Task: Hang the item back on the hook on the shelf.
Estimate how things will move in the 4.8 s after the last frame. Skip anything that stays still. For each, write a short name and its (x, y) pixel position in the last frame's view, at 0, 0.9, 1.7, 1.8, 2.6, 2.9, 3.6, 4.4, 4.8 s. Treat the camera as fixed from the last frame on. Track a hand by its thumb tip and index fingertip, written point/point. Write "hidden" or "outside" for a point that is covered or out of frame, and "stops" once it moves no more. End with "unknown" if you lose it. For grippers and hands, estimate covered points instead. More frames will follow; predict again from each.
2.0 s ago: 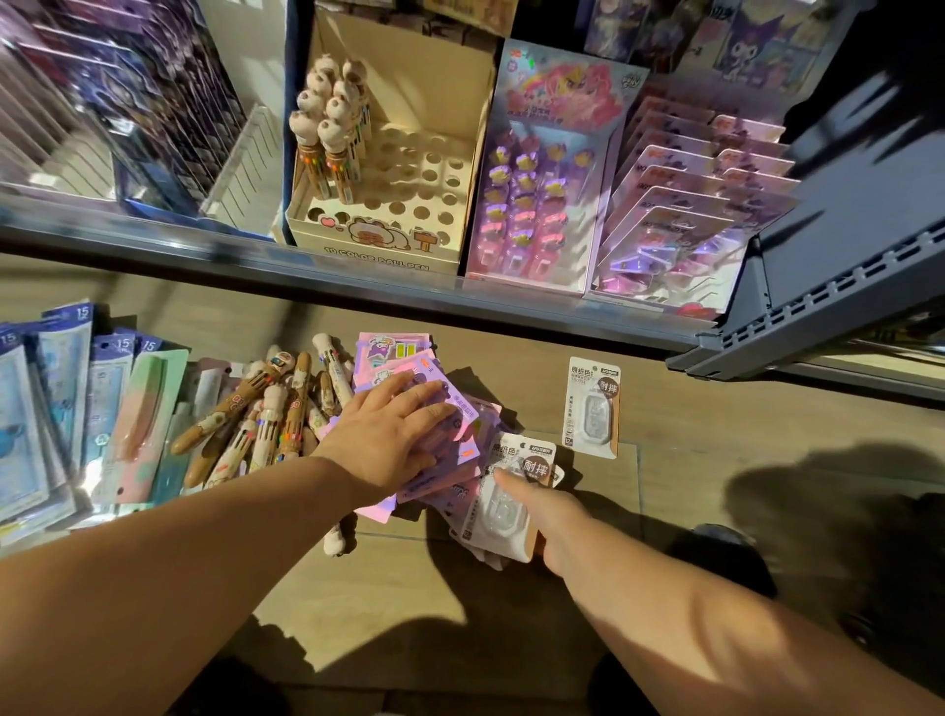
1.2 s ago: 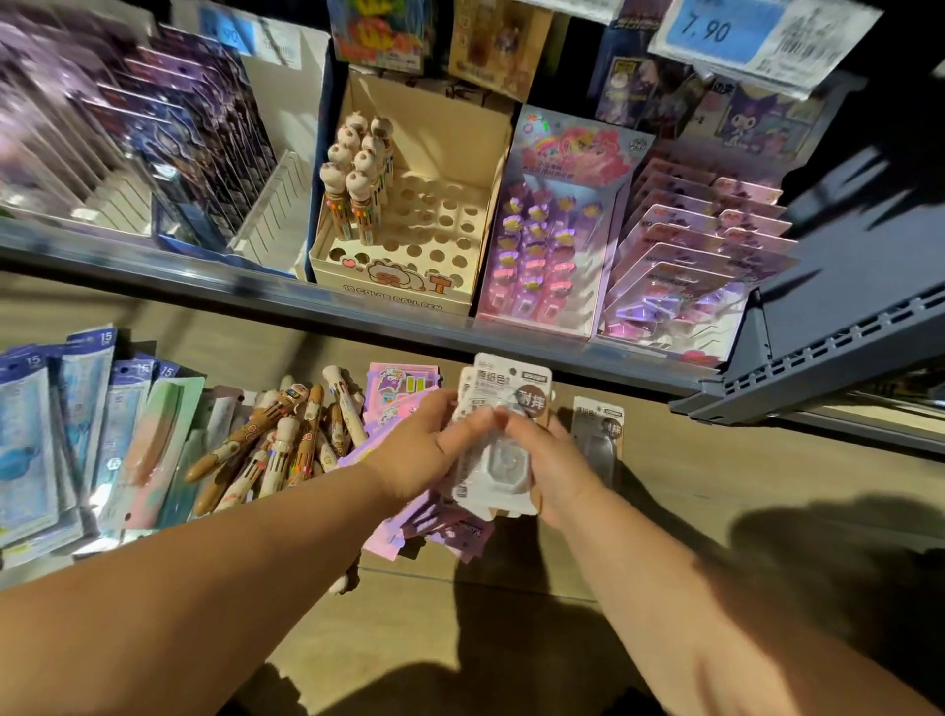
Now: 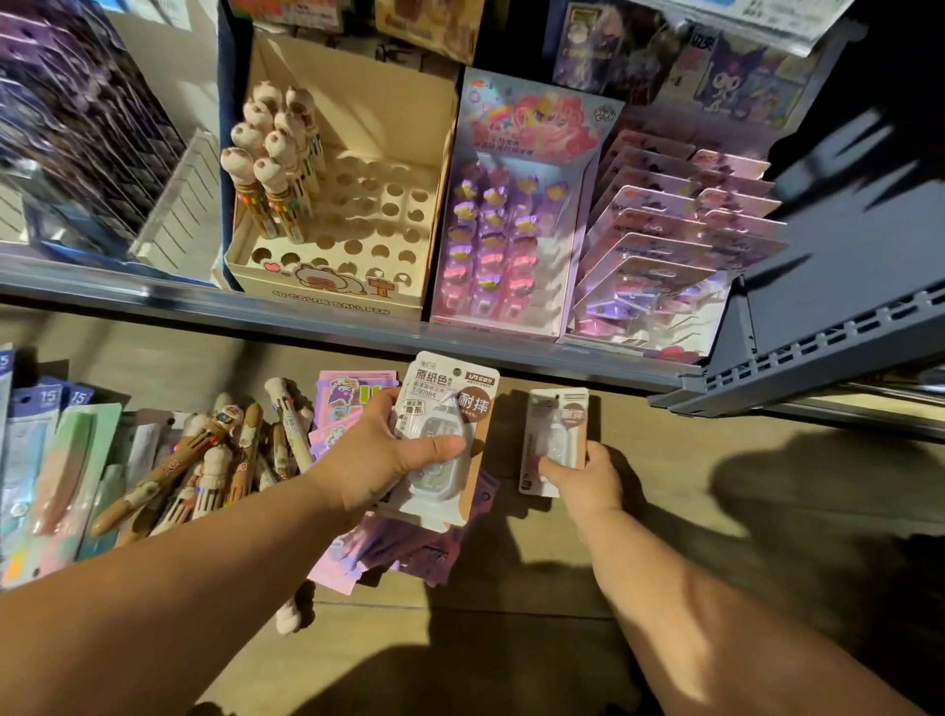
white correction tape pack: (555, 441) (414, 159) hidden hidden hidden hidden hidden hidden hidden
white correction tape pack: (440, 438) (290, 220) hidden hidden hidden hidden hidden hidden hidden
left hand: (462, 451)/(431, 403) (353, 188)/(320, 188) unknown
right hand: (537, 462)/(566, 446) (404, 176)/(419, 169) unknown

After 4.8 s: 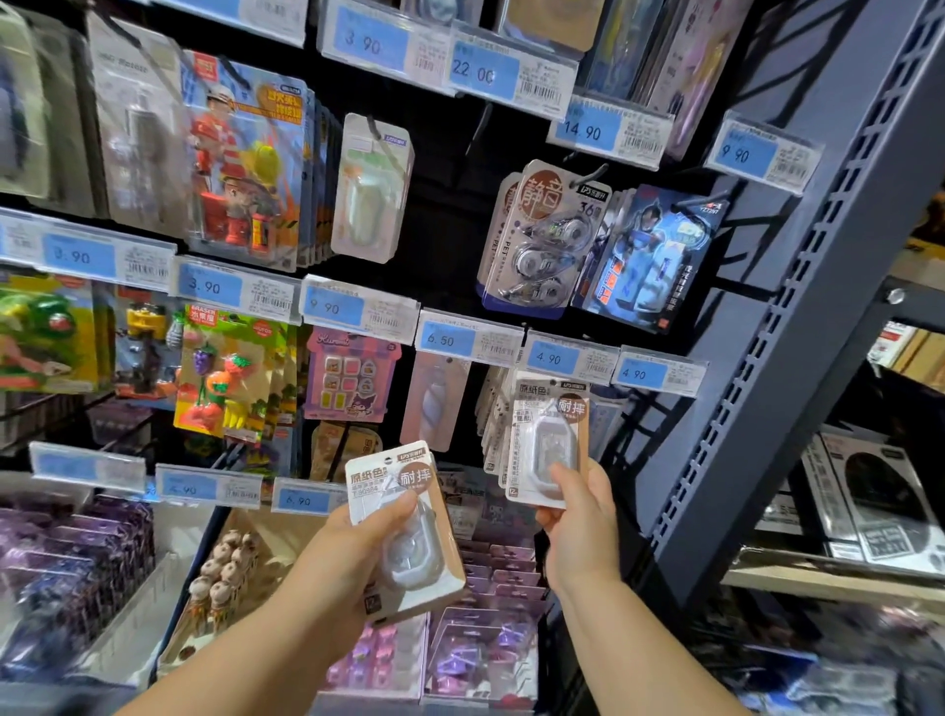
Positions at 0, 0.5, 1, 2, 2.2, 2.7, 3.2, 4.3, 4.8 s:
white correction tape pack: (405, 531) (401, 527) (395, 523) (555, 453) (549, 443) (541, 434) (530, 427) hidden hidden
white correction tape pack: hidden hidden hidden (403, 524) (399, 525) (397, 529) (402, 520) (541, 438) (535, 426)
left hand: (421, 503)/(427, 499) (415, 501)/(422, 497) (419, 497)/(422, 491) (409, 502)/(407, 485) (408, 504)/(405, 487) (404, 510)/(401, 493) (408, 501)/(402, 481) (526, 450)/(502, 431) (515, 446)/(488, 437)
right hand: (551, 465)/(553, 444) (534, 452)/(573, 467) (407, 542)/(434, 521) (558, 465)/(559, 451) (558, 459)/(558, 440) (552, 445)/(555, 431) (504, 460)/(511, 473) (544, 453)/(572, 431) (538, 443)/(553, 457)

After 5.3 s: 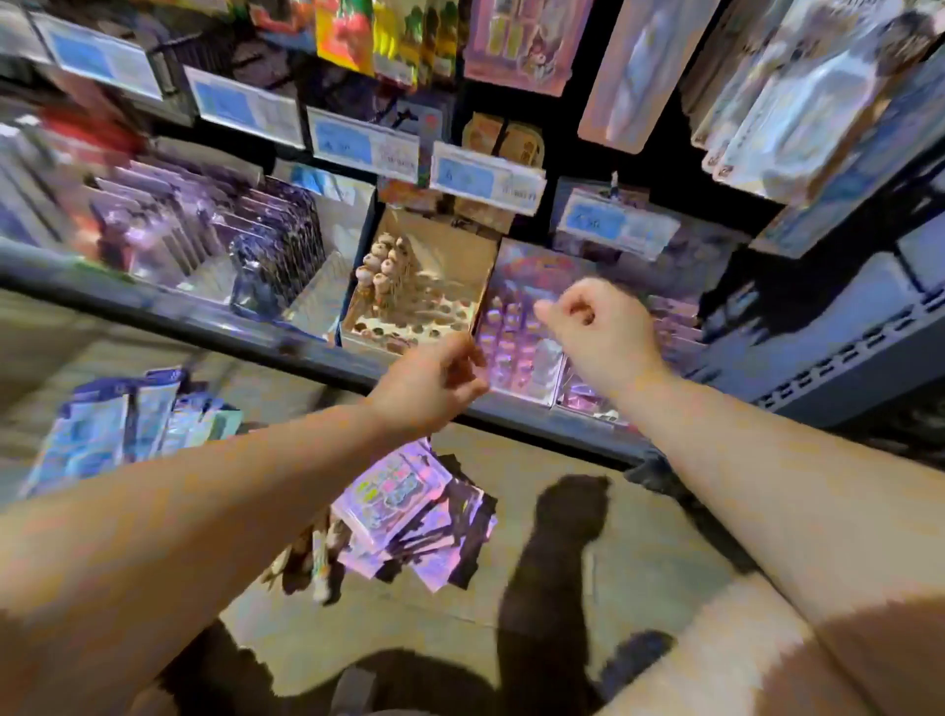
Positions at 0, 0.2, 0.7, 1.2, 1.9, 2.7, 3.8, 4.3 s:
purple cartoon eraser pack: (391, 493) (391, 493) (381, 487) (390, 482) (416, 486) (367, 314) (457, 134) (520, 32)
purple cartoon eraser pack: hidden hidden hidden hidden hidden hidden (334, 91) (357, 95)
left hand: (484, 388)/(480, 373) (395, 464)/(390, 447) (357, 492)/(340, 479) (371, 500)/(361, 477) (397, 503)/(386, 481) (327, 277)/(371, 307) (384, 76)/(445, 161) (334, 17)/(384, 91)
right hand: (536, 305)/(560, 325) (444, 426)/(472, 431) (390, 492)/(452, 496) (397, 490)/(429, 504) (401, 497)/(414, 498) (368, 322)/(368, 323) (452, 91)/(464, 106) (542, 34)/(538, 21)

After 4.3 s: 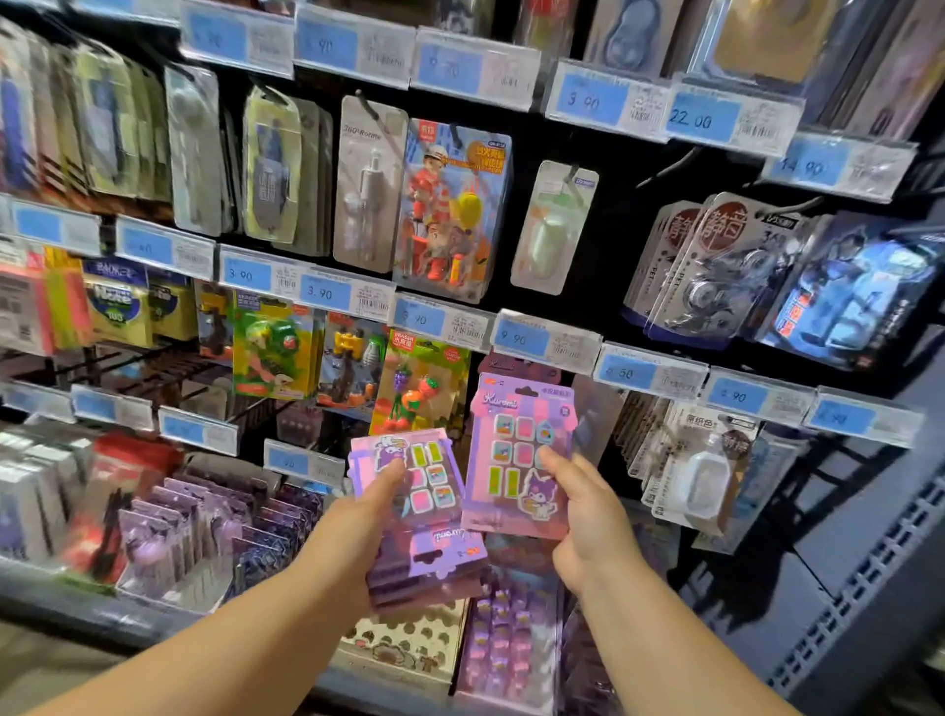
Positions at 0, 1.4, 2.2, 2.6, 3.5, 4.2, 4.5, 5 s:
purple cartoon eraser pack: (520, 455) (517, 404) (517, 404) (517, 404) (517, 404) (517, 404) hidden hidden
purple cartoon eraser pack: (416, 495) (413, 486) (472, 506) (533, 502) (523, 536) (513, 491) (533, 447) (518, 421)
purple cartoon eraser pack: hidden hidden (443, 571) (461, 555) (460, 567) (456, 549) (437, 520) (407, 509)
left hand: (410, 457)/(431, 485) (410, 439)/(435, 478) (437, 461)/(445, 511) (454, 500)/(466, 525) (471, 512)/(465, 546) (473, 501)/(475, 516) (443, 479)/(447, 491) (410, 469)/(414, 478)
right hand: (533, 453)/(530, 447) (458, 490)/(468, 502) (518, 500)/(509, 497) (581, 481)/(565, 477) (536, 515)/(536, 511) (511, 509)/(516, 465) (544, 462)/(544, 425) (528, 435)/(541, 414)

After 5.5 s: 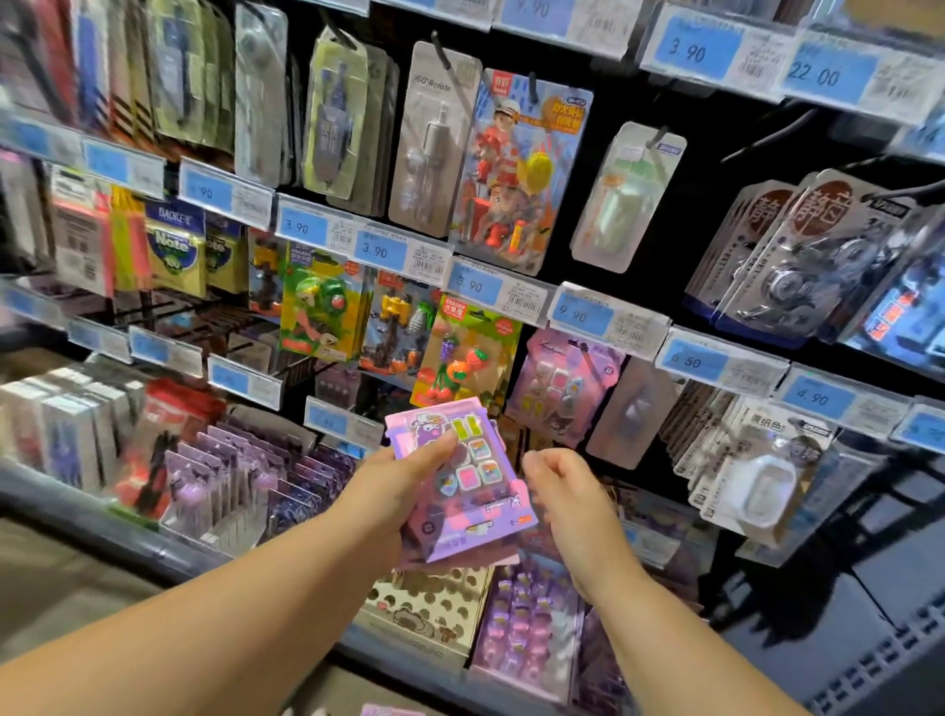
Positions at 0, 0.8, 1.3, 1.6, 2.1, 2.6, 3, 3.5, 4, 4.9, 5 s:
purple cartoon eraser pack: (461, 478) (543, 507) (540, 514) (549, 508) (598, 468) (579, 415) (566, 402) (577, 382) (577, 382) hidden hidden
purple cartoon eraser pack: hidden (466, 553) (478, 555) (492, 567) (486, 530) (453, 502) (441, 494) (466, 492) (550, 448) (575, 404) (577, 403)
left hand: (462, 439)/(463, 452) (491, 450)/(473, 506) (479, 461)/(463, 507) (522, 484)/(493, 502) (495, 487)/(490, 505) (464, 462)/(463, 490) (454, 459)/(451, 475) (477, 457)/(474, 460) (528, 466)/(523, 457) (553, 411)/(535, 392) (553, 411)/(535, 390)
right hand: (517, 455)/(520, 467) (583, 470)/(567, 458) (522, 517)/(525, 497) (556, 477)/(542, 475) (587, 463)/(583, 452) (583, 422)/(585, 403) (577, 402)/(606, 404) (470, 502)/(479, 478) (546, 470)/(554, 443) (574, 414)/(593, 394) (579, 412)/(605, 405)

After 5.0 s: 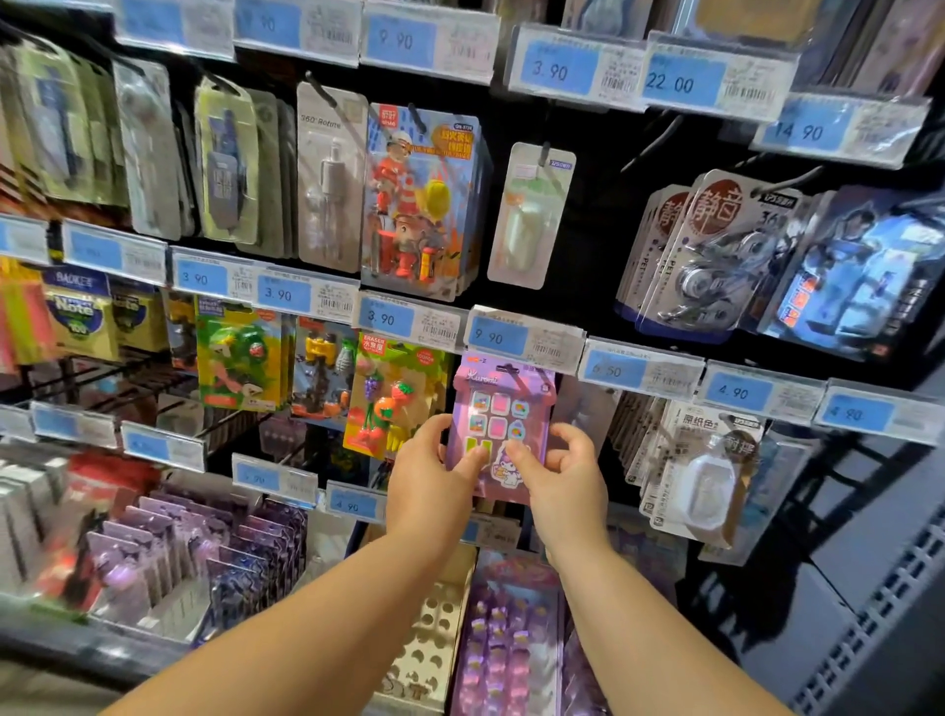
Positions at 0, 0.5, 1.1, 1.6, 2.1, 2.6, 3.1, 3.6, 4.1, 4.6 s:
purple cartoon eraser pack: (501, 428) (500, 422) (495, 410) (495, 410) hidden hidden hidden hidden hidden hidden
left hand: (485, 437)/(465, 417) (476, 427)/(442, 400) (469, 466)/(449, 441) (374, 706)/(371, 692) outside outside outside outside outside outside
right hand: (511, 435)/(538, 424) (516, 433)/(540, 439) (517, 458)/(539, 467) (413, 689)/(439, 713) outside outside outside outside outside outside

